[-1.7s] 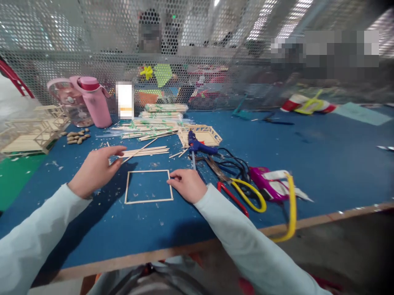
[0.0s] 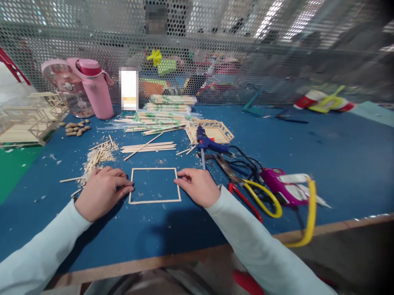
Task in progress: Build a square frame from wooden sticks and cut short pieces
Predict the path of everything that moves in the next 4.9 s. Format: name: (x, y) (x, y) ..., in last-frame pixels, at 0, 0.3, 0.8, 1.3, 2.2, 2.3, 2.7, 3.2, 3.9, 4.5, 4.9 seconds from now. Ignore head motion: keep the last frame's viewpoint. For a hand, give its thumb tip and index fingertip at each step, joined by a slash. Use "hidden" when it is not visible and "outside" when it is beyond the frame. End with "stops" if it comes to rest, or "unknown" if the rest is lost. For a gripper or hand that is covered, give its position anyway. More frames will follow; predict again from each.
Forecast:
left hand: (161, 189)/(159, 188) (161, 189)/(160, 188) (157, 185)/(157, 184) (162, 187)/(164, 185) (161, 187)/(163, 185) (162, 186)/(163, 185) (160, 190)/(164, 190) (161, 191)/(159, 196) (172, 175)/(171, 171) (192, 192)/(191, 193) (177, 176)/(176, 176)
right hand: (203, 181)/(203, 180) (203, 181)/(203, 180) (199, 172)/(196, 175) (173, 170)/(169, 173) (175, 171)/(168, 172) (174, 173)/(168, 171) (166, 205)/(168, 204) (166, 201)/(170, 207) (234, 203)/(228, 201) (247, 190)/(233, 197) (215, 201)/(212, 198)

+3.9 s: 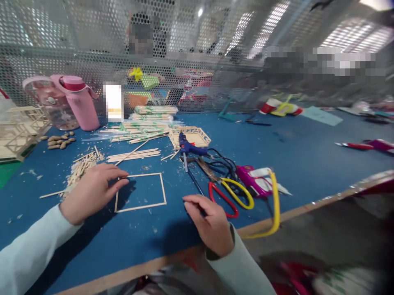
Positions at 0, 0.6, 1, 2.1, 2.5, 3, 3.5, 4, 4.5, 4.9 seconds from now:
short wooden stick: (167, 157) (167, 157) (167, 157) (167, 157) (167, 157) (167, 157) (167, 157) (167, 157) (161, 162) hidden
left hand: (157, 181)/(157, 179) (177, 197)/(177, 198) (163, 183)/(163, 183) (176, 175)/(175, 179) (176, 175)/(176, 180) (176, 174)/(176, 180) (145, 163)/(149, 158) (143, 169)/(143, 169) (118, 163)/(123, 160) (104, 163)/(113, 153)
right hand: (217, 203)/(212, 202) (222, 188)/(213, 196) (200, 203)/(198, 200) (190, 181)/(191, 184) (189, 182)/(190, 185) (192, 180)/(188, 181) (195, 179)/(192, 181) (201, 165)/(197, 165) (196, 158)/(195, 162) (193, 159)/(188, 158)

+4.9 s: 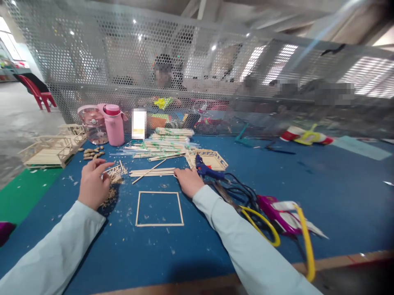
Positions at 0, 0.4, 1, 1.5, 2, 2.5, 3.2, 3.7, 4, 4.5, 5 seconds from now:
bundle of short wooden sticks: hidden hidden hidden hidden hidden hidden (124, 160) (155, 168) (157, 171) (140, 175) (114, 170)
short wooden stick: hidden hidden hidden hidden hidden hidden hidden (162, 168) (163, 172) (185, 179) (185, 179)
left hand: (134, 174)/(140, 166) (133, 170)/(132, 172) (135, 168)/(134, 170) (140, 180)/(137, 182) (135, 188)/(127, 190) (135, 174)/(137, 170) (151, 164)/(149, 170) (181, 170)/(179, 176) (186, 167)/(184, 176) (180, 184)/(178, 182) unknown
right hand: (209, 179)/(204, 177) (205, 177)/(201, 175) (204, 173)/(203, 174) (204, 174)/(203, 174) (204, 174)/(203, 175) (208, 175)/(204, 171) (205, 174)/(203, 167) (183, 173)/(184, 172) (192, 165)/(190, 170) (224, 154)/(222, 154) (175, 171)/(173, 168)

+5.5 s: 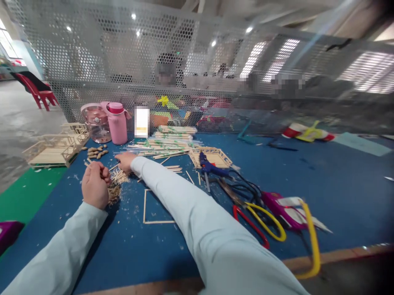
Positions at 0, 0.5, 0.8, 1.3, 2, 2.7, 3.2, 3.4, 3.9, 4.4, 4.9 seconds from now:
bundle of short wooden sticks: (88, 163) (89, 166) (89, 168) (107, 165) (108, 167) (81, 169) (94, 171) (100, 173) (93, 172) (109, 175) (143, 188)
left hand: (127, 161)/(129, 169) (130, 162)/(133, 165) (132, 161)/(134, 165) (137, 165)/(139, 168) (141, 167)/(142, 170) (119, 163)/(121, 166) (132, 169)/(133, 165) (136, 169)/(137, 167) (129, 169)/(131, 166) (141, 170)/(144, 167) (174, 187)/(180, 187)

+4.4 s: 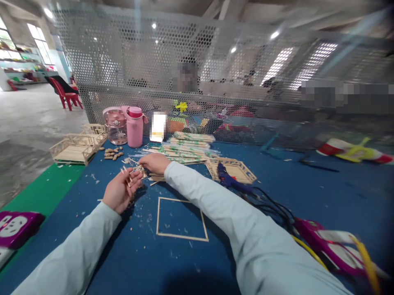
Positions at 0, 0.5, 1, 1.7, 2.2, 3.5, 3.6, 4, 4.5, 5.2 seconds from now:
bundle of short wooden sticks: (127, 176) (158, 193) (149, 179) (150, 184) (184, 203) (190, 203) (191, 201) (190, 202) (186, 205) (188, 204)
left hand: (156, 174)/(160, 171) (188, 196)/(194, 197) (185, 190)/(187, 185) (187, 192)/(188, 188) (227, 224)/(227, 227) (213, 219)/(216, 227) (215, 221)/(217, 227) (219, 227)/(218, 224) (218, 227)/(219, 232) (225, 226)/(218, 232)
right hand: (170, 168)/(168, 169) (193, 193)/(190, 193) (184, 171)/(178, 172) (232, 168)/(231, 173) (211, 211)/(200, 208) (224, 200)/(213, 203) (224, 199)/(213, 202) (221, 203)/(209, 206) (210, 216)/(197, 215) (215, 206)/(215, 217)

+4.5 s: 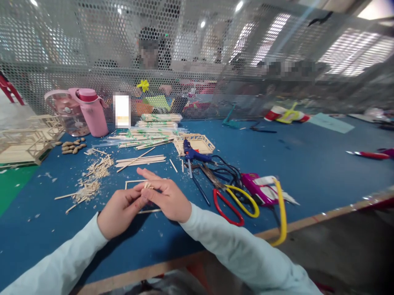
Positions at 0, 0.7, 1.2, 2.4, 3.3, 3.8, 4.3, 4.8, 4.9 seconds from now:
bundle of short wooden sticks: (148, 187) (149, 185) (157, 175) (141, 189) (143, 191) (144, 195) (146, 185) (137, 179) (134, 177)
short wooden stick: hidden hidden hidden hidden hidden hidden (151, 197) (161, 225) (161, 225)
left hand: (180, 199)/(184, 203) (184, 196)/(184, 203) (133, 165)/(123, 166) (178, 197)/(180, 191) (182, 199)/(182, 194) (184, 203)/(185, 200) (180, 194)/(181, 194) (173, 185)/(171, 184) (170, 184)/(169, 182)
right hand: (169, 191)/(159, 193) (175, 181)/(178, 191) (184, 168)/(184, 175) (166, 212)/(166, 180) (173, 195)/(169, 187) (169, 194)/(172, 193) (174, 182)/(173, 183) (189, 169)/(191, 171) (185, 198)/(193, 199)

